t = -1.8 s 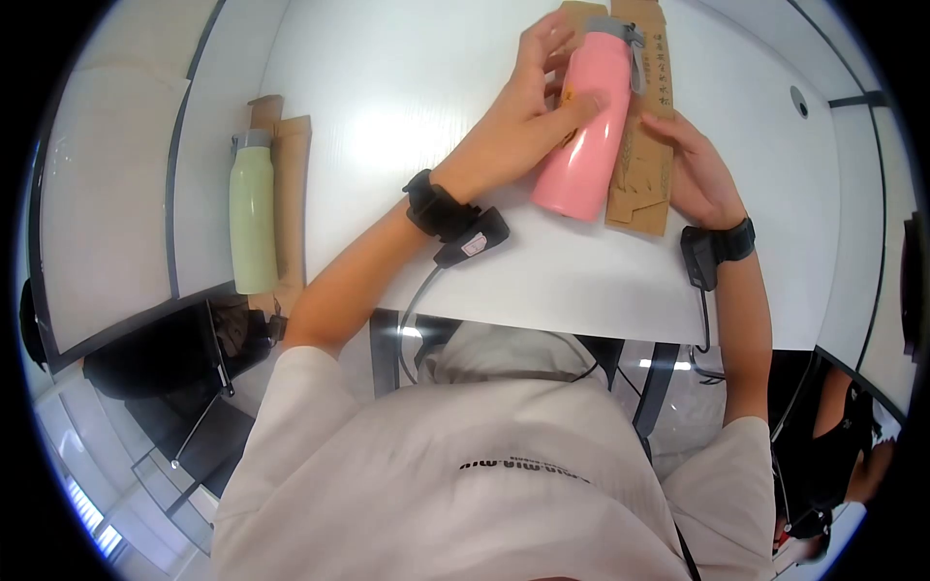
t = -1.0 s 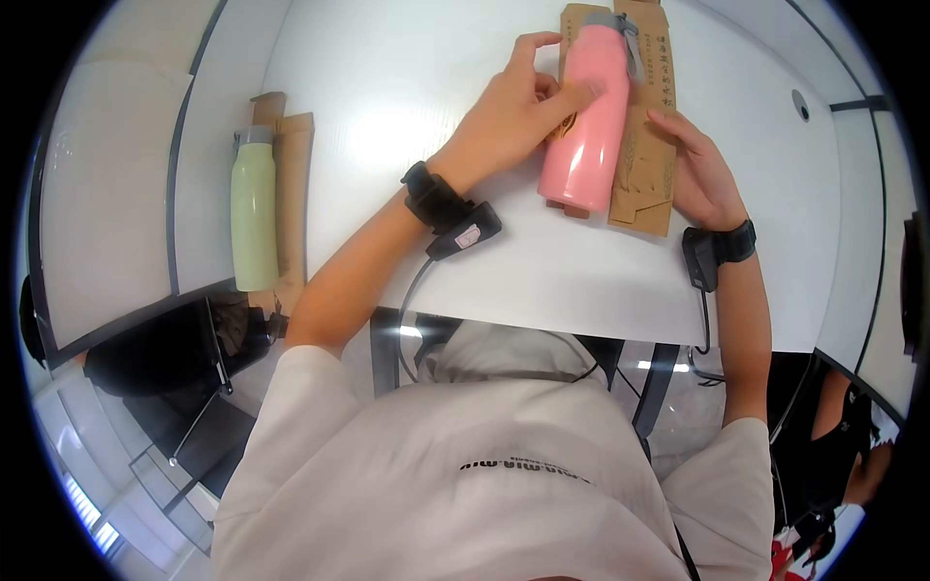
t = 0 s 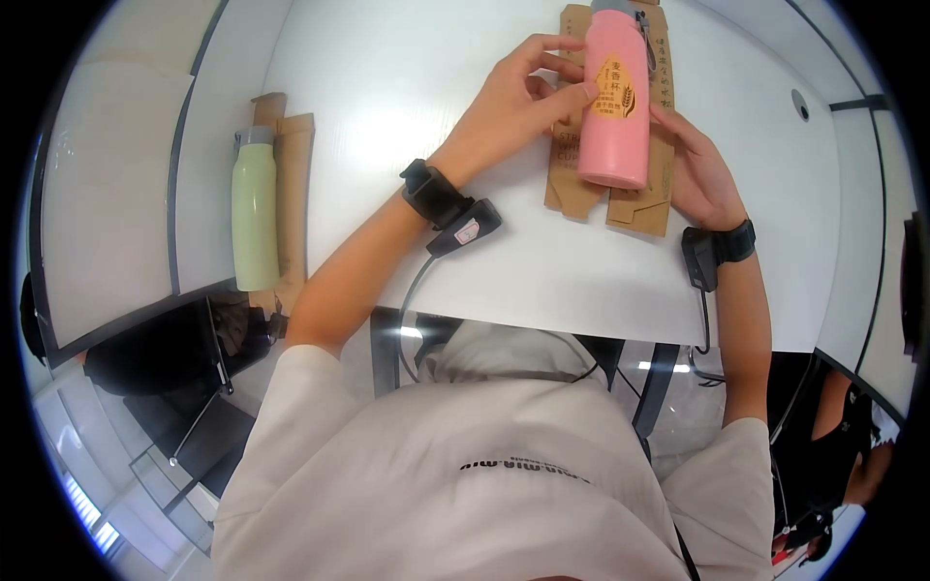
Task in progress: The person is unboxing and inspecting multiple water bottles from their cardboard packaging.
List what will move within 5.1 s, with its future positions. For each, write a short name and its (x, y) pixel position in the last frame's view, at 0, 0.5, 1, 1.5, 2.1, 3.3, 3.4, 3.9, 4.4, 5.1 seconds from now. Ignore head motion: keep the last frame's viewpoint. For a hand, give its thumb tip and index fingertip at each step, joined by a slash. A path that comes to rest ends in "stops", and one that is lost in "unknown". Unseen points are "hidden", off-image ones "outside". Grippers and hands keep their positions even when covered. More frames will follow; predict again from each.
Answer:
pink water bottle: (616, 93) (632, 95) (629, 98) (626, 98) (625, 98) (626, 98) (626, 98) (626, 97) (626, 98) (570, 67)
flattened brown cardboard box: (610, 128) (589, 124) (587, 125) (585, 126) (584, 126) (586, 128) (587, 129) (587, 128) (587, 129) (601, 109)
left hand: (594, 94)/(581, 44) (593, 96)/(603, 56) (591, 96)/(577, 57) (594, 94)/(561, 37) (595, 95)/(569, 46) (593, 95)/(570, 53) (593, 95)/(570, 53) (594, 94)/(572, 56) (595, 95)/(570, 53) (574, 72)/(512, 13)

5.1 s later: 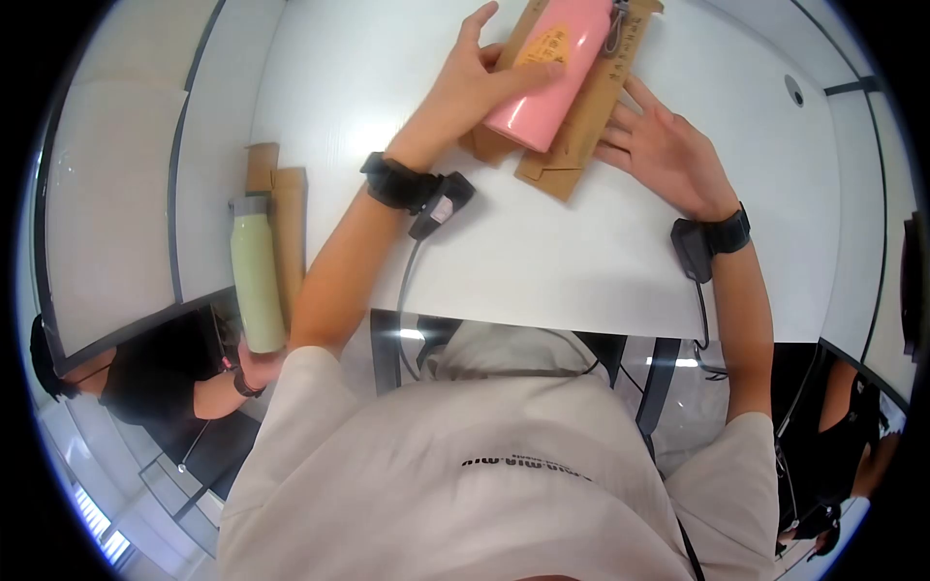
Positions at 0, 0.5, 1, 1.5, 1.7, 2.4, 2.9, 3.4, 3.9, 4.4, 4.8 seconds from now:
pink water bottle: (554, 64) (469, 115) (265, 213) (252, 219) stops
flattened brown cardboard box: (587, 105) (498, 139) (297, 203) (284, 210) stops
brown and green cardboard box: hidden hidden hidden hidden hidden hidden hidden (223, 173) (612, 105) (596, 107) (571, 96)
left hand: (551, 68)/(491, 14) (479, 134)/(422, 70) (262, 237)/(233, 212) (252, 249)/(222, 226) (175, 315)/(149, 314) (186, 271)/(175, 270) (177, 286)/(161, 294) (325, 266)/(268, 225) (596, 56)/(556, 39) (503, 1)/(525, 12) outside
right hand: (662, 98)/(601, 67) (662, 89)/(590, 74) (658, 91)/(589, 74) (659, 89)/(590, 77) (660, 89)/(589, 76) (658, 83)/(589, 76) (660, 82)/(588, 75) (666, 80)/(589, 68) (646, 87)/(587, 94) (656, 91)/(605, 106) (648, 100)/(604, 108)

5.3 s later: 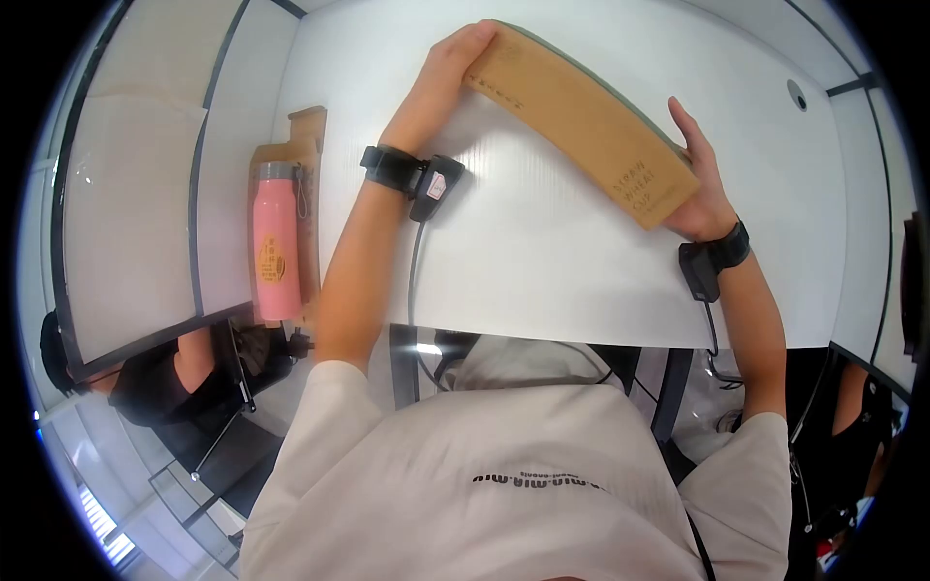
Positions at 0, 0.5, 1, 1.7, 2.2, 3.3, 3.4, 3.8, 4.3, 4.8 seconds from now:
brown and green cardboard box: (584, 119) (581, 127) (579, 100) (540, 100) (553, 73) (648, 74) (650, 80) (661, 87) stops
left hand: (487, 25)/(508, 42) (485, 37)/(507, 50) (485, 25)/(469, 15) (541, 55)/(514, 38) (501, 24)/(514, 35) (608, 175)/(592, 43) (607, 176)/(597, 44) (599, 173)/(608, 54) (602, 152)/(613, 67) (605, 109)/(611, 71)
right hand: (672, 99)/(614, 125) (672, 107)/(620, 128) (650, 119)/(608, 107) (670, 122)/(601, 89) (649, 145)/(590, 111) (639, 142)/(614, 106) (639, 141)/(615, 106) (658, 117)/(624, 102) (667, 101)/(624, 94) (669, 100)/(625, 90)

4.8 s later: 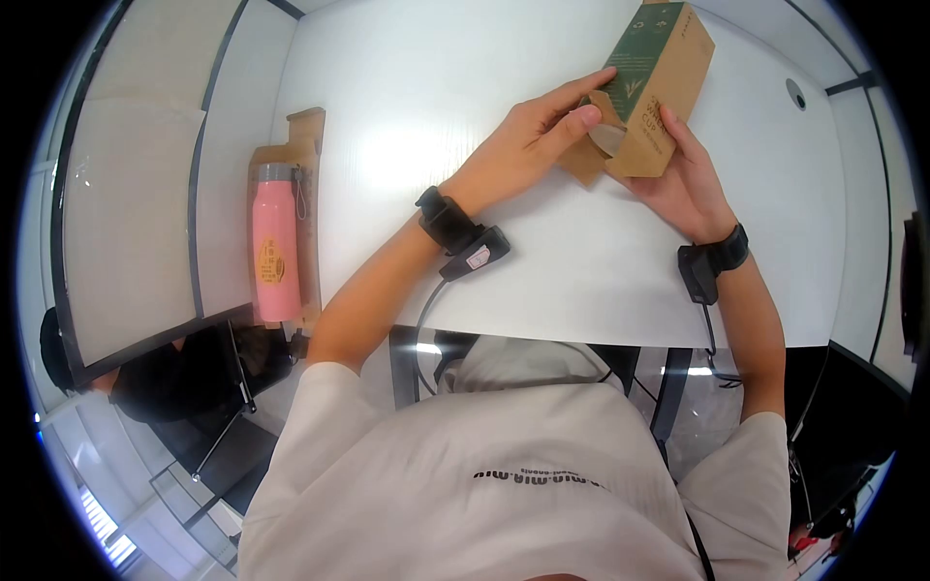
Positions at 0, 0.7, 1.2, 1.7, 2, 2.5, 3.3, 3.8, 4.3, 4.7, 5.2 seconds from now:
brown and green cardboard box: (652, 87) (651, 93) (657, 94) (654, 98) (657, 95) (648, 100) (576, 142) (598, 127) (588, 144) (595, 151) (595, 147)
beige water bottle: (607, 137) hidden hidden hidden hidden hidden (483, 27) (475, 29) (467, 31) (484, 46) (471, 43)
left hand: (601, 112)/(607, 73) (602, 175)/(610, 73) (619, 174)/(608, 74) (609, 178)/(611, 72) (602, 165)/(612, 78) (578, 130)/(599, 75) (432, 15)/(461, 18) (458, 23)/(495, 31) (419, 22)/(471, 33) (479, 54)/(504, 33) (433, 17)/(464, 9)
right hand: (666, 102)/(621, 91) (658, 107)/(616, 97) (650, 123)/(615, 105) (650, 118)/(615, 104) (654, 113)/(615, 105) (648, 128)/(609, 109) (639, 157)/(593, 161) (669, 132)/(623, 147) (664, 145)/(616, 157) (669, 146)/(598, 115) (662, 174)/(601, 103)

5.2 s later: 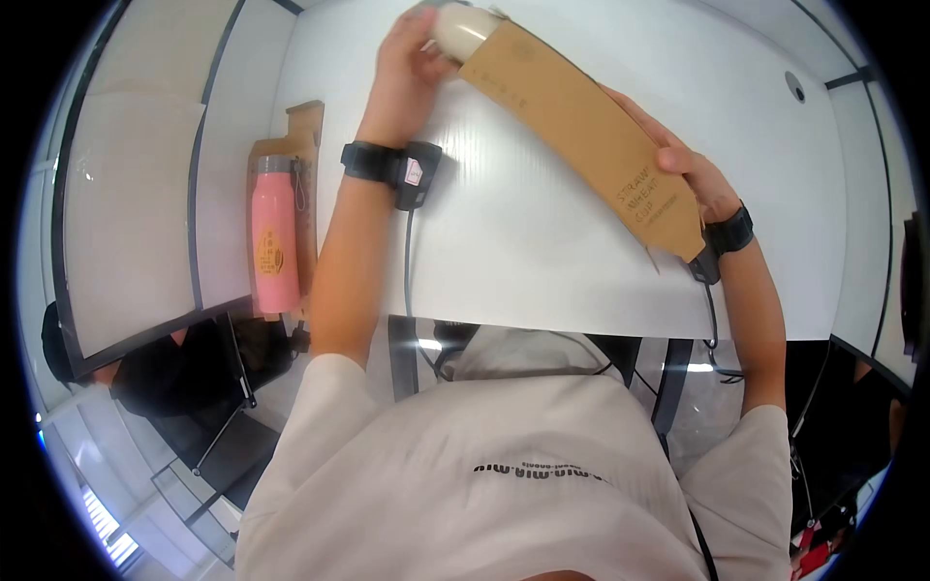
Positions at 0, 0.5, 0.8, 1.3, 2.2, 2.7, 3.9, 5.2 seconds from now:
brown and green cardboard box: (589, 131) (591, 131) (589, 148) (608, 88) (632, 99) (633, 101) (632, 102) (652, 108)
beige water bottle: (465, 32) (459, 20) (413, 28) (448, 41) (587, 79) (588, 81) (588, 80) (612, 73)
left hand: (426, 7)/(458, 0) (464, 21)/(497, 16) (379, 7)/(425, 7) (417, 11)/(445, 8) (613, 125)/(557, 37) (610, 126)/(554, 39) (608, 123)/(555, 40) (616, 175)/(606, 44)
right hand: (656, 154)/(594, 89) (650, 143)/(598, 88) (656, 173)/(592, 102) (641, 105)/(618, 90) (656, 89)/(616, 89) (656, 90)/(616, 88) (654, 92)/(617, 91) (655, 102)/(618, 97)

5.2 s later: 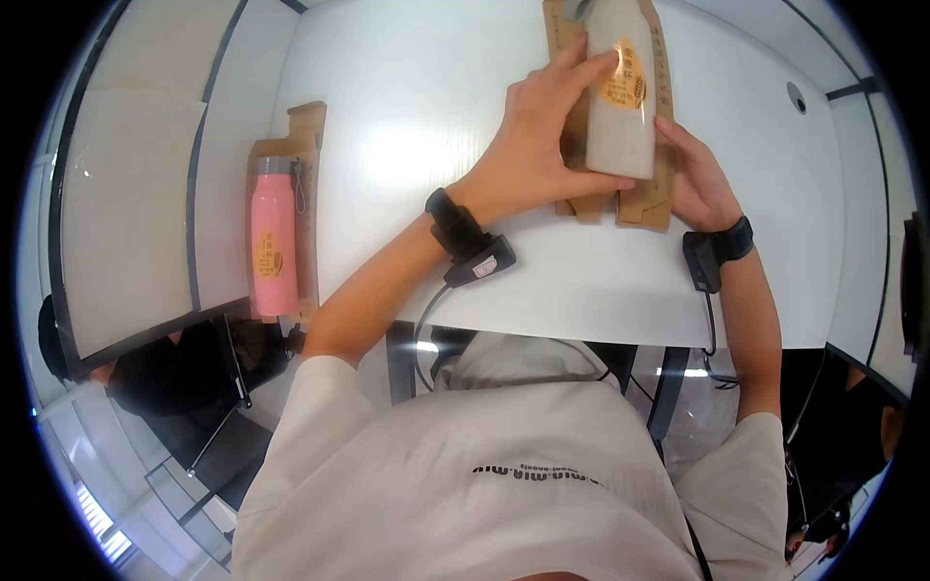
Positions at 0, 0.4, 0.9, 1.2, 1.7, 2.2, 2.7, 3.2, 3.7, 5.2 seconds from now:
brown and green cardboard box: (657, 119) (586, 108) (574, 114) (574, 113) (574, 112) (575, 112) (574, 113) (572, 112) (573, 108) (651, 123)
left hand: (619, 187)/(614, 55) (610, 133)/(576, 38) (607, 123)/(559, 46) stops

